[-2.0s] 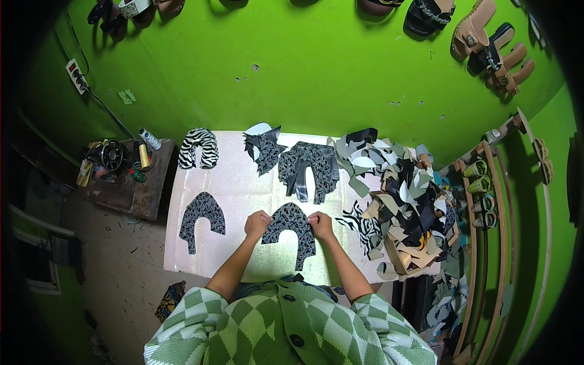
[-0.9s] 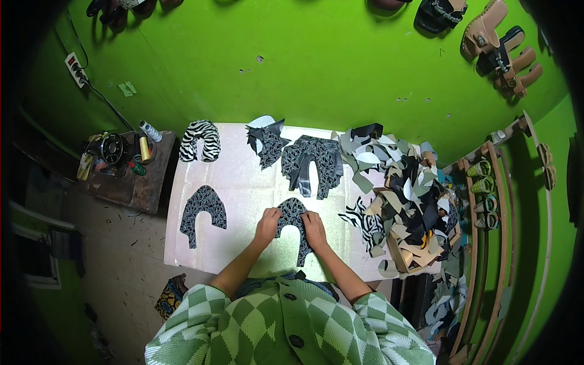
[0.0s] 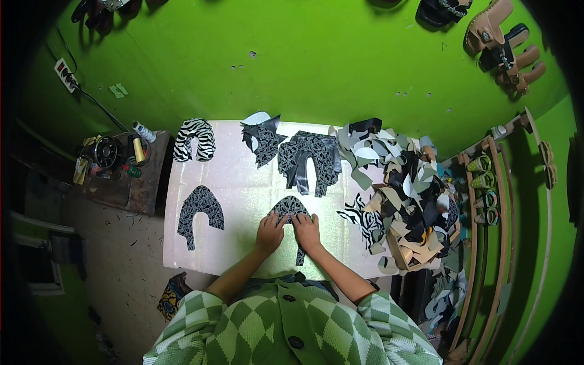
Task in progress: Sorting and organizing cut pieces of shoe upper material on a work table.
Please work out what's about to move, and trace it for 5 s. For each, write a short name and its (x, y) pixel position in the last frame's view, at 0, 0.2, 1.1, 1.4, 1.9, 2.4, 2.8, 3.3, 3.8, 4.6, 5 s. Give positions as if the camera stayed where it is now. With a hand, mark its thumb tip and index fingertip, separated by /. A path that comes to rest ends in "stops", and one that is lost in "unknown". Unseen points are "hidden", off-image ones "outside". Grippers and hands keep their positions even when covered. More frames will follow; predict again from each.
patterned pointed shoe upper: (290, 212) (290, 212) (290, 212) (289, 212) (279, 213) (214, 207) (207, 202) (205, 203) (205, 203) (200, 203) (200, 203)
left hand: (282, 229)/(286, 215) (283, 228)/(287, 215) (269, 209)/(262, 207) (272, 211)/(265, 211) (262, 211)/(260, 213) (202, 203)/(202, 204) (194, 200)/(192, 202) (195, 202)/(191, 203) (196, 203)/(191, 199) (279, 170)/(273, 164) (282, 165)/(277, 165)
right hand: (298, 225)/(294, 215) (296, 225)/(294, 215) (308, 215)/(314, 211) (307, 214)/(313, 213) (300, 212)/(299, 215) (235, 206)/(236, 209) (226, 204)/(228, 207) (228, 206)/(233, 208) (236, 204)/(242, 204) (323, 177)/(332, 172) (324, 168)/(335, 161)

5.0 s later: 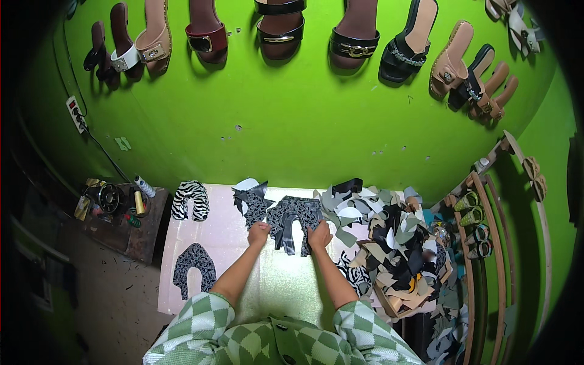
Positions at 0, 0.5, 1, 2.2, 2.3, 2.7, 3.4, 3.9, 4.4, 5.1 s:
patterned U-shaped piece: (297, 209) (283, 238) (273, 270) (271, 267) (267, 269) (267, 273) stops
patterned triangular toe piece: (256, 208) (256, 208) (256, 208) (256, 212) (251, 213) (267, 255) (277, 254) (271, 256) stops
left hand: (272, 227)/(267, 227) (256, 248)/(254, 248) (250, 279)/(246, 279) (247, 207)/(246, 208) (243, 211)/(242, 211) (259, 254)/(254, 250) (257, 261)/(255, 258) (255, 263)/(252, 261) (255, 266)/(252, 264) (254, 267)/(252, 267)
right hand: (311, 229)/(322, 223) (310, 256)/(313, 255) (300, 291)/(306, 290) (283, 275)/(286, 268) (277, 273)/(280, 266) (279, 266)/(278, 264) (290, 260)/(290, 257) stops

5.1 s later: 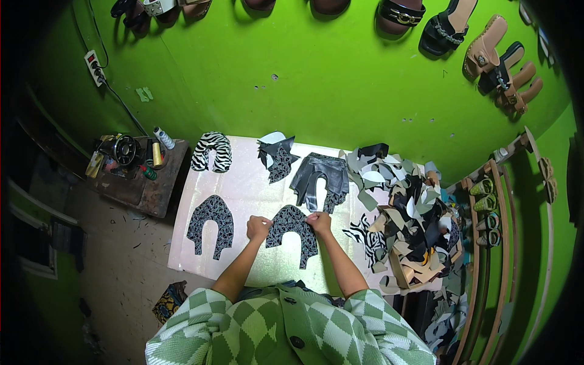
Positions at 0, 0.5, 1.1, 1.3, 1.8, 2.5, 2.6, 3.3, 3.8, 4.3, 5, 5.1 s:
left hand: (271, 223)/(269, 224) (272, 224)/(269, 225) (272, 225)/(270, 221) (282, 232)/(283, 222) (290, 242)/(286, 224) (284, 237)/(284, 223) (283, 237)/(282, 223) (272, 221)/(265, 216) (276, 225)/(269, 224) (275, 226)/(270, 223) (278, 229)/(269, 226) (282, 230)/(269, 225)
right hand: (306, 220)/(309, 219) (305, 220)/(309, 220) (306, 222)/(307, 217) (301, 232)/(297, 222) (297, 237)/(295, 224) (302, 233)/(298, 222) (305, 233)/(300, 223) (311, 220)/(316, 218) (305, 223)/(312, 222) (307, 220)/(312, 221) (303, 225)/(318, 218) (303, 227)/(318, 219)

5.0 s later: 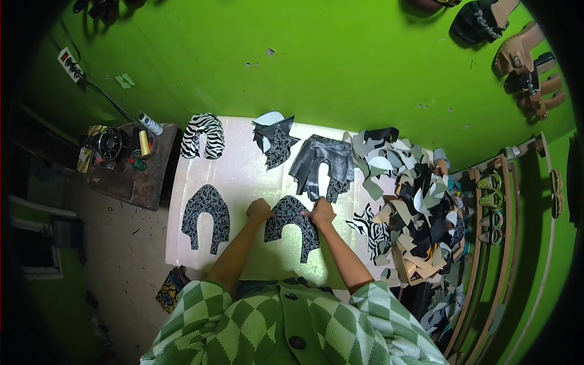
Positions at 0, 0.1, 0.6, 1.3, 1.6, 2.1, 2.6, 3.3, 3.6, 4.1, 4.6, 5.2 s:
patterned U-shaped piece: (291, 219) (291, 219) (291, 219) (290, 219) (292, 223) (292, 221) (292, 221) (291, 218) (277, 219) (217, 225) (206, 207) (209, 207)
patterned triangular toe piece: (289, 205) (289, 205) (289, 205) (288, 206) (290, 209) (290, 208) (291, 207) (292, 203) (277, 203) (218, 213) (208, 192) (211, 194)
left hand: (276, 218)/(266, 214) (280, 218)/(266, 213) (282, 216)/(265, 204) (284, 215)/(273, 206) (284, 217)/(275, 209) (281, 214)/(272, 213) (281, 214)/(273, 212) (284, 211)/(284, 207) (273, 211)/(271, 205) (208, 213)/(208, 204) (201, 195)/(196, 188) (202, 199)/(195, 193)
right hand: (302, 213)/(318, 204) (302, 215)/(318, 206) (297, 217)/(316, 206) (296, 213)/(302, 208) (299, 215)/(303, 209) (299, 214)/(302, 209) (297, 214)/(302, 206) (296, 212)/(299, 207) (292, 209)/(295, 212) (239, 216)/(238, 218) (229, 201)/(231, 201) (237, 203)/(237, 203)

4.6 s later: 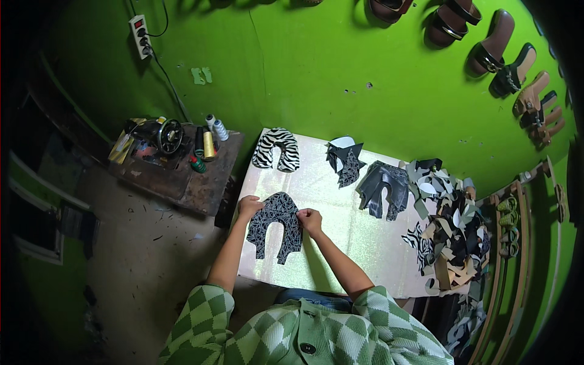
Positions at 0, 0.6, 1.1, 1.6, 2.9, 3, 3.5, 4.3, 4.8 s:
black leather U-shaped piece: (386, 180) (386, 180) (386, 180) (386, 180) (386, 180) (386, 180) (386, 184) (363, 232) (360, 235)
left hand: (265, 206)/(258, 199) (265, 210)/(257, 203) (262, 211)/(256, 204) (262, 213)/(259, 209) (365, 190)/(359, 174) (364, 191)/(358, 176) (358, 197)/(356, 193) (338, 240)/(333, 232) (361, 199)/(352, 189)
right hand: (296, 213)/(298, 214) (301, 216)/(301, 217) (300, 217)/(303, 214) (293, 222)/(291, 216) (396, 203)/(403, 195) (394, 201)/(401, 193) (399, 201)/(402, 198) (381, 237)/(384, 233) (393, 201)/(403, 195)

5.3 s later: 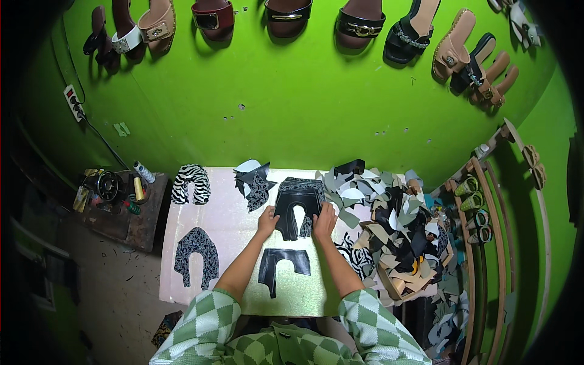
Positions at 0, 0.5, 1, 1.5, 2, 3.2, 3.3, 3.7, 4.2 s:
black leather U-shaped piece: (285, 255) (285, 255) (285, 255) (285, 255) (278, 244) hidden hidden hidden hidden
stack of black leather pieces: (298, 199) (278, 220) (279, 239) (281, 252) (274, 251) (274, 220) (279, 218) (281, 223) (285, 222)
bunch of patterned U-shaped pieces: (302, 184) (302, 184) (302, 184) (302, 184) (299, 190) (317, 193) (317, 190) (311, 189) (312, 186)
left hand: (279, 217)/(275, 210) (270, 228)/(266, 218) (265, 254)/(264, 248) (273, 265)/(262, 257) (261, 259)/(257, 253) (259, 226)/(258, 221) (265, 220)/(264, 215) (272, 224)/(273, 218) (275, 220)/(277, 211)
right hand: (318, 215)/(325, 205) (300, 232)/(300, 213) (303, 251)/(298, 242) (297, 261)/(305, 253) (305, 208)/(306, 189) (331, 204)/(328, 192) (330, 205)/(326, 193) (320, 206)/(317, 194) (326, 207)/(321, 196)

